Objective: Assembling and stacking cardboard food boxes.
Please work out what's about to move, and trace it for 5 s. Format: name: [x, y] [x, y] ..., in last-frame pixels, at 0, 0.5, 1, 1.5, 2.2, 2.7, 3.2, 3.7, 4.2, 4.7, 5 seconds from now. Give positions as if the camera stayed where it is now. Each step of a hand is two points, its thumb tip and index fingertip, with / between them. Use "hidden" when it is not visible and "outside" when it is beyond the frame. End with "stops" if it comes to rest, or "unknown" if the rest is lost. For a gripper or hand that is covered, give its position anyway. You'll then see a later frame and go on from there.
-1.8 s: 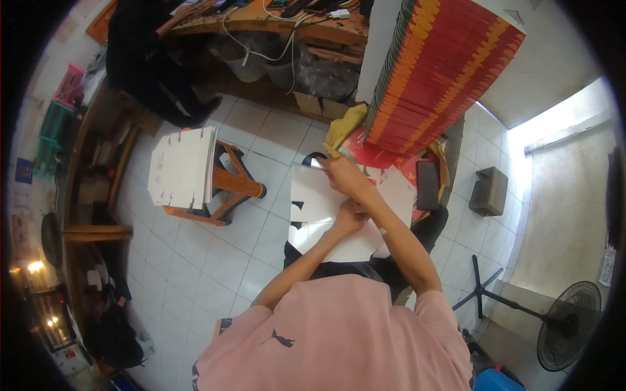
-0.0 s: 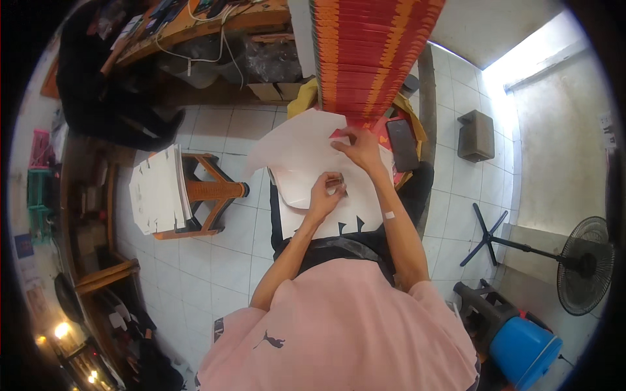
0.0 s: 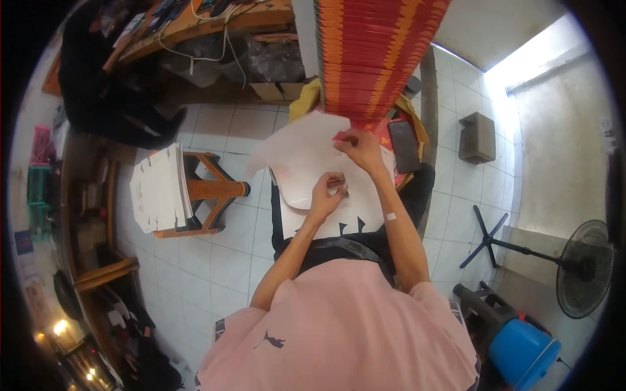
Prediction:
red and green cardboard food box with white inside: [303, 164] [307, 181] [326, 167] [333, 175] hidden outside hidden outside hidden outside outside
left hand: [345, 187]/[341, 177] [346, 188]/[339, 170] [289, 170]/[276, 153] [306, 168]/[297, 145] outside outside outside outside outside outside outside
right hand: [341, 144]/[346, 135] [341, 174]/[339, 164] [367, 153]/[367, 140] [362, 156]/[368, 144] outside outside outside outside unknown

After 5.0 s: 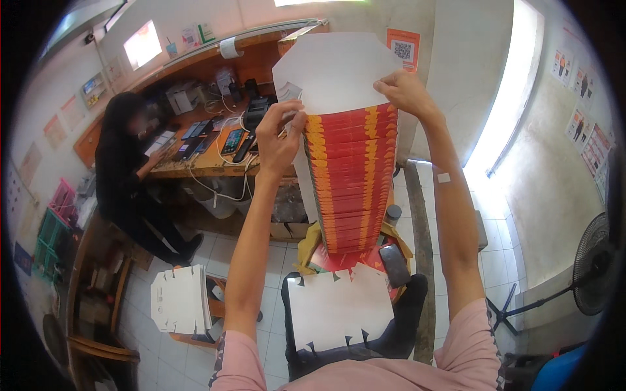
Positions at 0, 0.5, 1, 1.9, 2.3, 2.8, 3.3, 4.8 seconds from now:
red and green cardboard food box with white inside: [339, 80] [340, 79] [339, 80] hidden hidden hidden hidden [348, 106]
left hand: [302, 110]/[298, 101] [302, 89]/[294, 97] [303, 92]/[298, 100] [271, 387]/[313, 351] outside outside outside outside
right hand: [380, 83]/[380, 85] [388, 83]/[395, 96] [377, 81]/[380, 86] [344, 289]/[343, 272] [344, 289]/[340, 269] [344, 287]/[341, 269] [345, 282]/[345, 278] [351, 294]/[344, 286]

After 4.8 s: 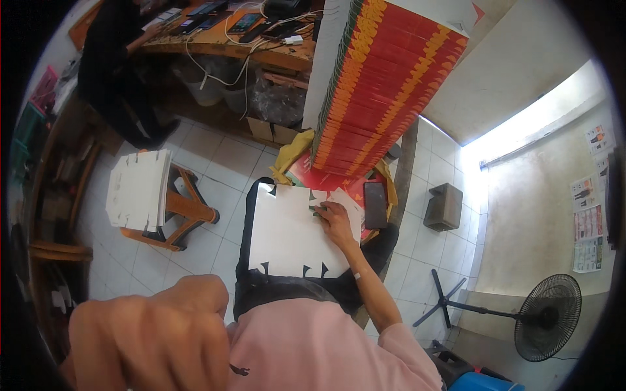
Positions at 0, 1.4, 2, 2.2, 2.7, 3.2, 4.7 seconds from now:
red and green cardboard food box with white inside: [298, 231] [251, 218] [273, 220] [278, 225] [279, 226] [272, 231] [267, 242]
right hand: [322, 220]/[317, 209] [311, 208]/[314, 198] [308, 234]/[303, 227] [302, 240]/[303, 237] [313, 198]/[312, 193] [313, 211]/[308, 200] [265, 216]/[261, 201]

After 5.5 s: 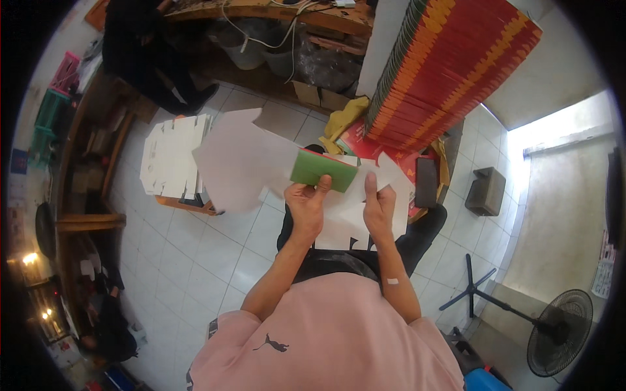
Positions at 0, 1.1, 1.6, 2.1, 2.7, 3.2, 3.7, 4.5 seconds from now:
red and green cardboard food box with white inside: [279, 168] [326, 170] [330, 180] [330, 181] [355, 172] [383, 177] hidden outside
left hand: [329, 179]/[328, 172] [358, 204]/[353, 194] [358, 204]/[353, 192] [355, 204]/[356, 187] [317, 182]/[314, 152] [348, 184]/[343, 137] outside outside
right hand: [355, 180]/[357, 169] [371, 186]/[377, 174] [365, 178]/[365, 176] [358, 190]/[359, 185] [390, 171]/[394, 161] [419, 163]/[426, 154] unknown

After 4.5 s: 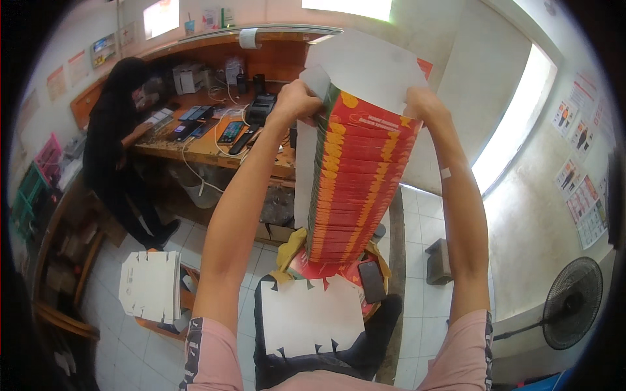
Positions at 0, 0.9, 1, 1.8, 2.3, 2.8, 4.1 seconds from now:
left hand: [318, 105]/[315, 107] [318, 100]/[320, 95] [320, 109]/[323, 101] [323, 124]/[323, 118] [326, 119]/[329, 115] outside outside
right hand: [405, 115]/[408, 106] [328, 97]/[344, 96] [330, 101]/[345, 102] [329, 94]/[342, 113] [414, 110]/[415, 112] [326, 292]/[328, 278] [342, 296]/[337, 287]

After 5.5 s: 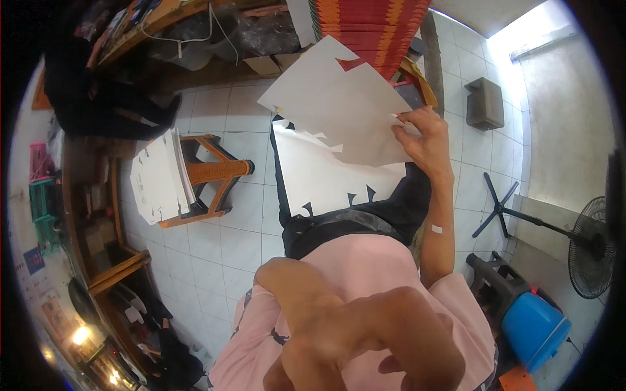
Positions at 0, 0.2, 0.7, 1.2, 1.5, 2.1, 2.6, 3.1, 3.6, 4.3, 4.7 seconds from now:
red and green cardboard food box with white inside: [337, 112] [339, 109] [342, 109] [338, 108] [303, 108] [308, 147] [309, 155] [311, 163] [312, 173] [284, 110] [287, 145]
right hand: [400, 129]/[403, 119] [401, 130]/[404, 120] [398, 129]/[400, 121] [399, 129]/[402, 120] [374, 150]/[368, 137] [351, 150]/[348, 134] [351, 155]/[349, 149] [353, 118]/[349, 114] [316, 141]/[309, 130] [337, 134]/[338, 115] [346, 129]/[346, 117]

